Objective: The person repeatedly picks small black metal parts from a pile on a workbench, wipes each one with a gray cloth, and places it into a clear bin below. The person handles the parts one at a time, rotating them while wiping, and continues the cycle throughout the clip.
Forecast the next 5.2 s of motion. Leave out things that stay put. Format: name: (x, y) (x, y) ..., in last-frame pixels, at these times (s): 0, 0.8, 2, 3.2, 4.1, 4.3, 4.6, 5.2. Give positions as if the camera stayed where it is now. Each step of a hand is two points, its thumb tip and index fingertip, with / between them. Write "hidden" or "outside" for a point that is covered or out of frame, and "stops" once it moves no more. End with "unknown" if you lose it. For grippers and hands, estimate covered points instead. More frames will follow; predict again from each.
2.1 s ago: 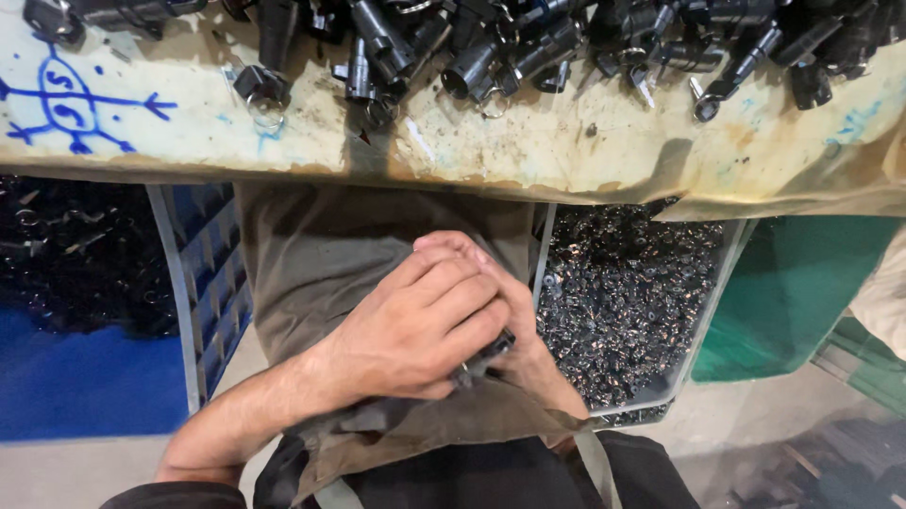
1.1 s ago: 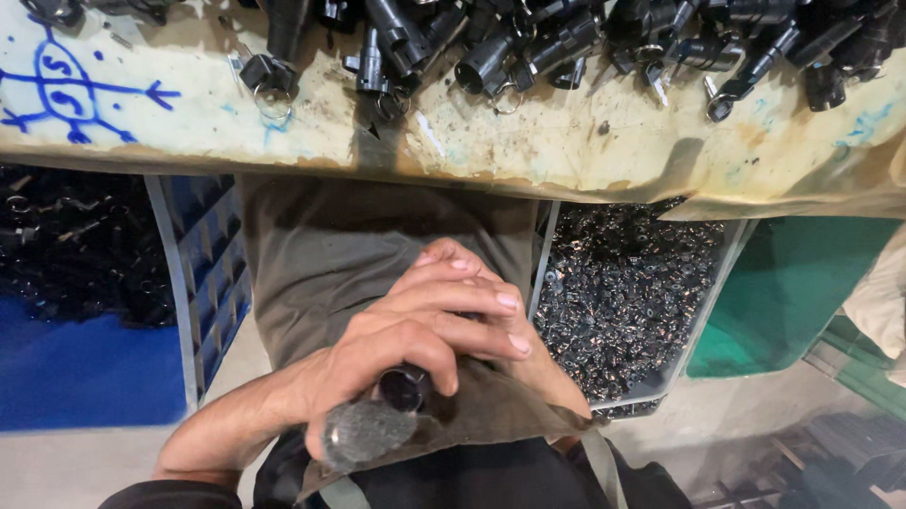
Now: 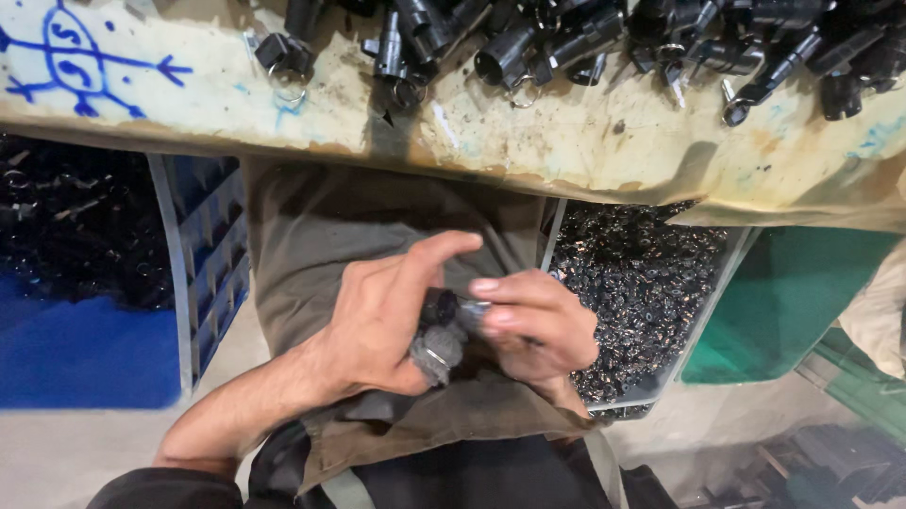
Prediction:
black lock barrel with keys: hidden outside (367, 268) (442, 306) hidden hidden hidden hidden
black lock barrel with keys: (300, 20) (300, 20) (300, 20) (300, 20) outside outside (419, 253) (462, 307)
handful of small black contact discs: (477, 312) (488, 271) (528, 265) hidden (519, 244) (529, 239) (521, 275) (483, 309)
left hand: (448, 338)/(463, 244) (141, 231)/(33, 147) (422, 269)/(390, 215) (444, 331)/(492, 205) (301, 12)/outside outside (456, 274)/(451, 212) (454, 350)/(511, 214)
right hand: (467, 314)/(481, 303) (524, 240)/(474, 222) (563, 264)/(546, 244) (452, 304)/(460, 293) (545, 235)/(508, 199) (552, 231)/(540, 194) (549, 276)/(539, 248) (464, 310)/(486, 298)

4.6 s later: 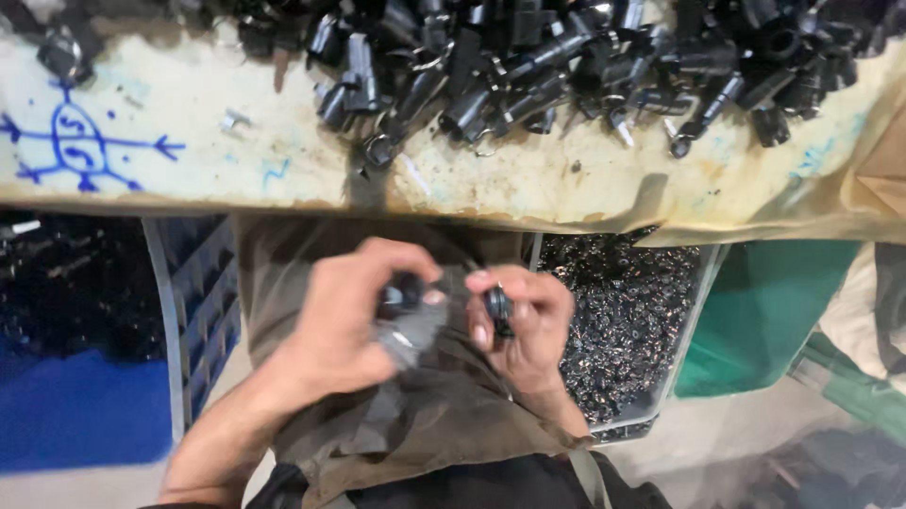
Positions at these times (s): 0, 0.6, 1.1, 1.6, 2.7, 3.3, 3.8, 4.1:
black lock barrel with keys: (401, 296) (445, 343) hidden hidden hidden hidden hidden hidden
black lock barrel with keys: (361, 71) (361, 71) (361, 71) (332, 31) (413, 376) hidden hidden hidden
black lock barrel with keys: (337, 99) (337, 99) (337, 99) (337, 99) (337, 99) (347, 82) (420, 314) (429, 343)
handful of small black contact discs: (498, 308) (464, 342) (531, 285) (509, 311) hidden (503, 303) (507, 320) (509, 317)
left hand: (437, 312)/(427, 257) (441, 384)/(482, 255) (239, 340)/(168, 241) (353, 71)/outside (402, 387)/(461, 260) (364, 82)/(349, 28) (455, 328)/(448, 243) (436, 361)/(469, 240)
right hand: (524, 307)/(512, 282) (447, 345)/(466, 332) (530, 274)/(523, 252) (534, 287)/(499, 249) (424, 359)/(416, 345) (527, 289)/(489, 249) (513, 327)/(534, 293) (450, 344)/(456, 324)

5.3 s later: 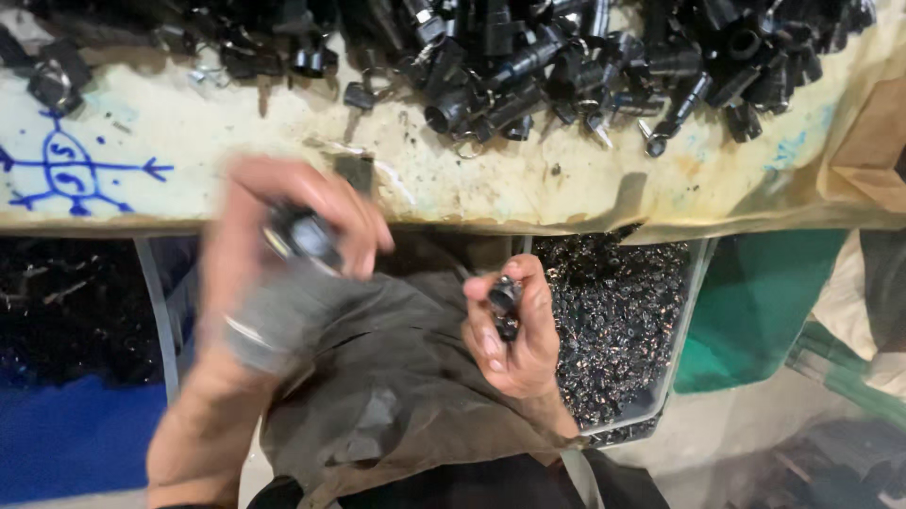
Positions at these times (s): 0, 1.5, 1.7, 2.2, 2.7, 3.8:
black lock barrel with keys: (304, 236) (274, 390) hidden hidden hidden hidden
black lock barrel with keys: hidden hidden hidden outside (363, 326) (417, 321)
handful of small black contact discs: (504, 305) hidden (451, 263) (481, 292) (481, 272) (438, 322)
left hand: (401, 258)/(360, 200) (285, 395)/(266, 310) (126, 396)/(43, 318) (66, 14)/outside (366, 312)/(346, 230) (426, 348)/(419, 235)
right hand: (536, 299)/(517, 282) (359, 375)/(315, 378) (442, 258)/(436, 229) (508, 281)/(472, 260) (509, 263)/(486, 252) (445, 335)/(458, 321)

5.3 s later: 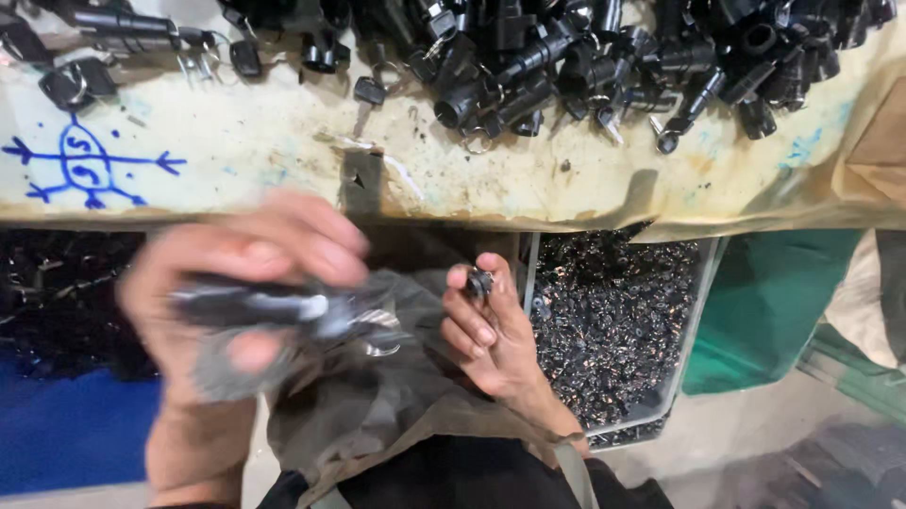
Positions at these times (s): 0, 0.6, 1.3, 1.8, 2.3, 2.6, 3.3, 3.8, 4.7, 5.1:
black lock barrel with keys: (262, 305) (427, 351) (432, 350) (420, 375) hidden hidden hidden hidden hidden hidden
black lock barrel with keys: hidden hidden hidden hidden hidden hidden (439, 34) (434, 301) hidden hidden
handful of small black contact discs: hidden hidden hidden hidden hidden hidden (684, 307) (535, 304) (537, 288) (488, 302)
left hand: (283, 330)/(287, 253) (427, 370)/(460, 261) (425, 376)/(469, 246) (382, 399)/(440, 274) (245, 242)/(154, 155) (479, 161)/(570, 26) (496, 61)/outside (468, 317)/(461, 271) (289, 340)/(232, 246) (392, 138)/(408, 79)
right hand: (513, 281)/(492, 266) (439, 352)/(442, 338) (435, 348)/(444, 335) (444, 364)/(436, 347) (645, 209)/(677, 215) (614, 214)/(634, 208) (727, 299)/(729, 284) (572, 287)/(554, 263) (539, 271)/(525, 255) (501, 267)/(479, 251)

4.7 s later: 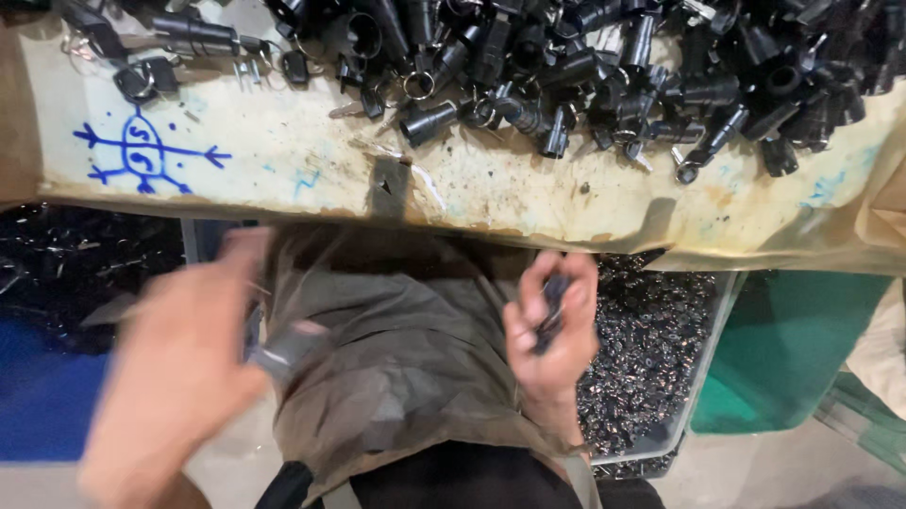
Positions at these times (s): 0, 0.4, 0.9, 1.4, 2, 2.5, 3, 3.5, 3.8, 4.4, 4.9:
black lock barrel with keys: (429, 123) (423, 130) (363, 249) (457, 343) (411, 364) hidden hidden hidden hidden hidden hidden
black lock barrel with keys: hidden hidden hidden hidden hidden hidden (299, 196) (451, 356) (422, 369) hidden hidden
black lock barrel with keys: (194, 33) (194, 33) (194, 33) (194, 33) (194, 33) (194, 33) (194, 33) (204, 49) (209, 58) (220, 76) (349, 313)
handful of small black contact discs: (551, 308) (501, 318) (509, 322) (505, 362) (503, 331) (501, 314) (509, 314) (508, 316) (508, 318) (508, 321) (509, 331)
left hand: (307, 338)/(265, 244) (423, 154)/(443, 101) (348, 242)/(387, 255) (455, 388)/(480, 288) (398, 400)/(456, 277) (290, 179)/(231, 121) (342, 213)/(321, 152) (442, 381)/(496, 267) (399, 376)/(458, 266) (189, 95)/(200, 41) (404, 350)/(392, 317)
right hand: (553, 292)/(541, 275) (517, 285)/(496, 268) (538, 286)/(499, 271) (481, 375)/(504, 344) (436, 380)/(436, 353) (519, 278)/(490, 274) (537, 307)/(524, 292) (461, 358)/(471, 343) (460, 350)/(458, 341) (534, 306)/(492, 288) (540, 319)/(521, 308)

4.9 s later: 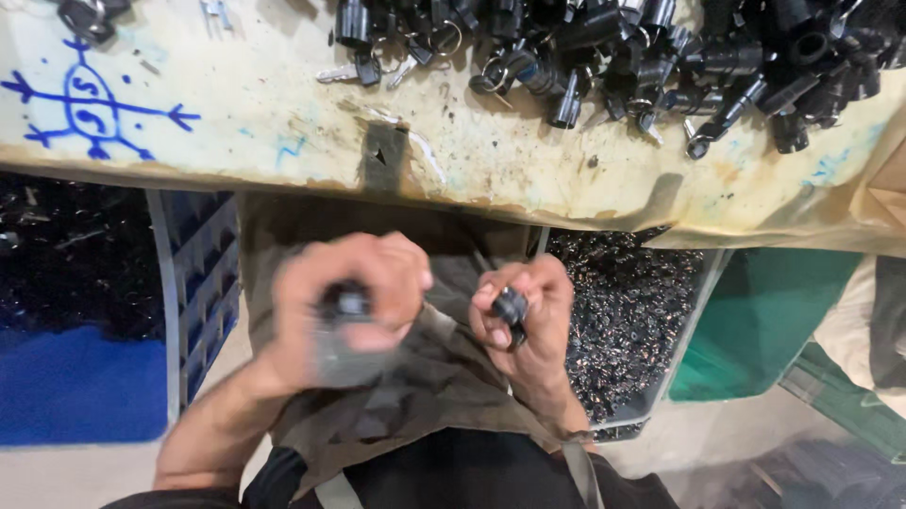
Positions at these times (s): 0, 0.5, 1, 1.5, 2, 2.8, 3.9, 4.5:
black lock barrel with keys: (344, 303) (443, 331) hidden hidden hidden hidden hidden hidden
black lock barrel with keys: hidden hidden hidden outside (420, 299) hidden hidden hidden
black lock barrel with keys: hidden hidden hidden hidden (300, 58) (300, 58) (439, 326) hidden
handful of small black contact discs: (510, 312) (517, 281) (523, 253) (531, 304) (516, 320) (524, 263) (462, 329) hidden
left hand: (404, 339)/(389, 302) (434, 355)/(488, 241) (184, 321)/(108, 211) outside (451, 312)/(446, 251) (230, 300)/(157, 223) (451, 344)/(476, 239) (434, 367)/(512, 247)
right hand: (543, 301)/(522, 288) (450, 337)/(462, 320) (531, 251)/(518, 228) (549, 290)/(521, 244) (535, 335)/(541, 296) (550, 250)/(529, 229) (463, 346)/(484, 322) (469, 327)/(480, 313)

